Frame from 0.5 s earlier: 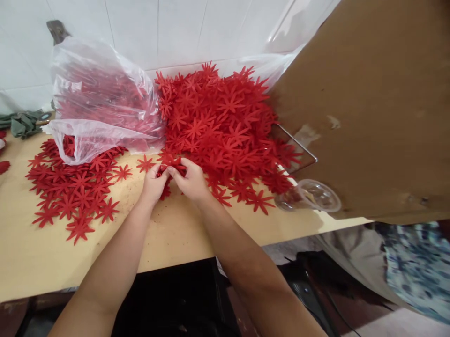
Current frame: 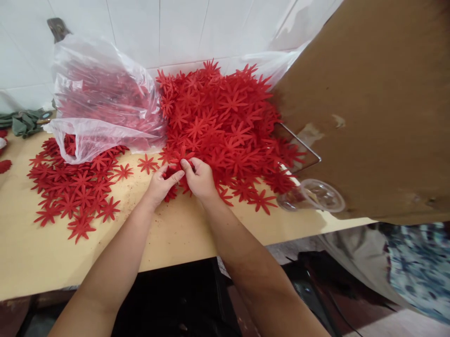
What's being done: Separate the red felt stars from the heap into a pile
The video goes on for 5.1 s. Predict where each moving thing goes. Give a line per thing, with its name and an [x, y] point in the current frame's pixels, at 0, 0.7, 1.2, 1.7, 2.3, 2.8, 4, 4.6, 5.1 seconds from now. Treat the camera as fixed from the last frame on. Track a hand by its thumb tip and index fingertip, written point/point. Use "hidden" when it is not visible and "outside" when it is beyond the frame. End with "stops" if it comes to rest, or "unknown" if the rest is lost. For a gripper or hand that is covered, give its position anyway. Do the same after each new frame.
stack of red felt stars: [171, 176] [165, 175] [170, 172] [172, 176] [170, 175] [166, 179] [159, 170] stops
red felt star: hidden hidden hidden [185, 161] [207, 146] hidden hidden hidden hidden
left hand: [184, 172]/[178, 169] [164, 162]/[161, 162] [175, 166]/[170, 167] [184, 173]/[177, 172] [183, 174]/[177, 171] [173, 164]/[172, 165] [160, 160]/[156, 160] stops
right hand: [181, 161]/[187, 173] [177, 168]/[179, 169] [213, 149]/[224, 134] [185, 160]/[185, 166] [206, 148]/[205, 161] [186, 159]/[188, 170] [173, 188]/[178, 180] [202, 155]/[205, 157] [200, 157]/[205, 151]

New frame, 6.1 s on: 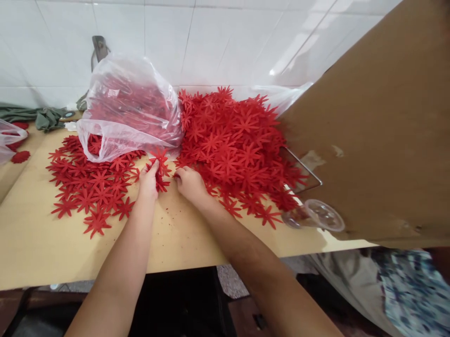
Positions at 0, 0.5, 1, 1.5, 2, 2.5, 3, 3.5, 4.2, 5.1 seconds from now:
stack of red felt stars: [160, 171] [159, 172] [161, 171] [172, 178] [171, 180] [173, 180] [172, 181] [174, 183] [178, 184] [177, 185]
red felt star: hidden hidden hidden [178, 168] [193, 159] hidden hidden hidden hidden hidden
red felt star: hidden hidden hidden hidden hidden [183, 168] [189, 164] [202, 158] hidden hidden
left hand: [160, 160]/[157, 164] [158, 158]/[157, 165] [164, 161]/[159, 164] [177, 165]/[173, 169] [180, 167]/[175, 170] [181, 167]/[175, 171] [181, 169]/[177, 169] [175, 172]/[179, 164] [174, 158]/[190, 168] [184, 172]/[181, 170]
right hand: [178, 177]/[174, 177] [223, 153]/[232, 138] [199, 156]/[193, 152] [177, 166]/[178, 169] [196, 155]/[198, 171] [183, 166]/[188, 166] [191, 163]/[192, 155] [207, 157]/[206, 155] [179, 172]/[178, 170] [184, 166]/[185, 160]

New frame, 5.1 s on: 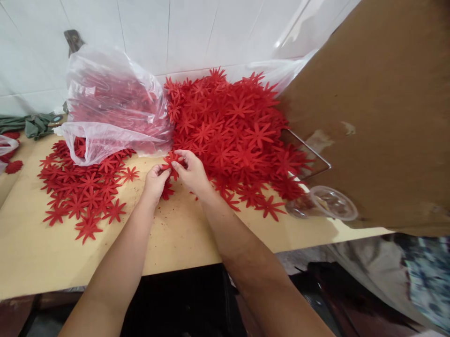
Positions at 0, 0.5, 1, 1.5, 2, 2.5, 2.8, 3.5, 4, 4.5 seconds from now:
stack of red felt stars: [167, 183] [166, 185] [164, 185] [161, 183] [156, 176] [167, 167] [171, 163] [184, 158] [174, 162] [173, 163]
left hand: [173, 169]/[170, 168] [173, 167]/[171, 170] [167, 166]/[165, 170] [152, 160]/[162, 163] [142, 160]/[152, 156] [155, 159]/[161, 158] [171, 167]/[169, 164] [161, 167]/[162, 164] [163, 169]/[163, 167] [161, 161]/[162, 165]
right hand: [173, 163]/[174, 156] [180, 155]/[181, 160] [221, 140]/[240, 123] [210, 144]/[224, 126] [155, 177]/[158, 170] [167, 162]/[168, 169] [171, 162]/[172, 161] [191, 145]/[190, 161] [172, 156]/[175, 163] [171, 159]/[175, 160]

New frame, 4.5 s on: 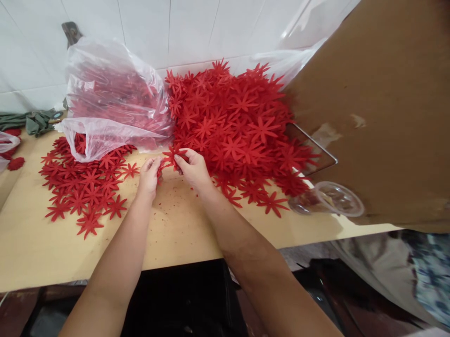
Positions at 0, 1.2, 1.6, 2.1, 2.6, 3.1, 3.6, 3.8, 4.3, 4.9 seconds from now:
stack of red felt stars: [173, 159] [157, 171] [152, 170] [156, 171] [146, 171] [165, 161] [164, 164] [165, 166] [167, 169] [173, 170]
red felt star: hidden [164, 154] [182, 146] hidden hidden hidden hidden hidden hidden hidden
left hand: [161, 157]/[162, 161] [157, 156]/[157, 160] [150, 153]/[150, 162] [157, 156]/[157, 161] [146, 152]/[144, 161] [164, 157]/[161, 162] [161, 158]/[158, 159] stops
right hand: [171, 154]/[175, 155] [172, 157]/[179, 165] [193, 144]/[199, 153] [175, 155]/[181, 162] [179, 155]/[187, 163] [172, 160]/[178, 162] [169, 163]/[169, 160] [168, 163]/[169, 163] [162, 169]/[162, 162] [177, 148]/[164, 165]

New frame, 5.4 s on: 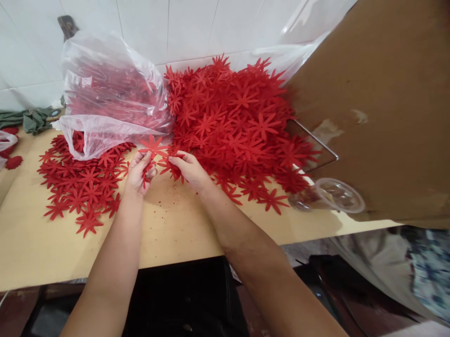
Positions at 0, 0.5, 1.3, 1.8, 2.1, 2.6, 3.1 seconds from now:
red felt star: [153, 148] [170, 157] hidden hidden hidden hidden hidden
left hand: [153, 152]/[148, 157] [171, 161]/[166, 161] [165, 160]/[160, 152] [163, 158]/[159, 155] [161, 157]/[158, 155] [156, 155]/[152, 154] [155, 153]/[150, 151]
right hand: [166, 157]/[168, 158] [173, 149]/[169, 154] [177, 153]/[175, 148] [165, 156]/[163, 163] [158, 166]/[158, 162] [164, 161]/[163, 159] [165, 158]/[165, 156]

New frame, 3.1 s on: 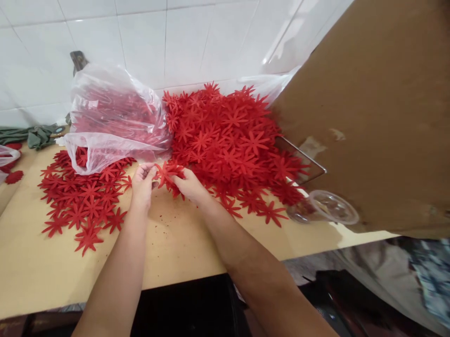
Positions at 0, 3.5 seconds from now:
left hand: [156, 167]/[151, 166] [149, 175]/[158, 175]
right hand: [166, 173]/[165, 170] [153, 160]/[153, 164]

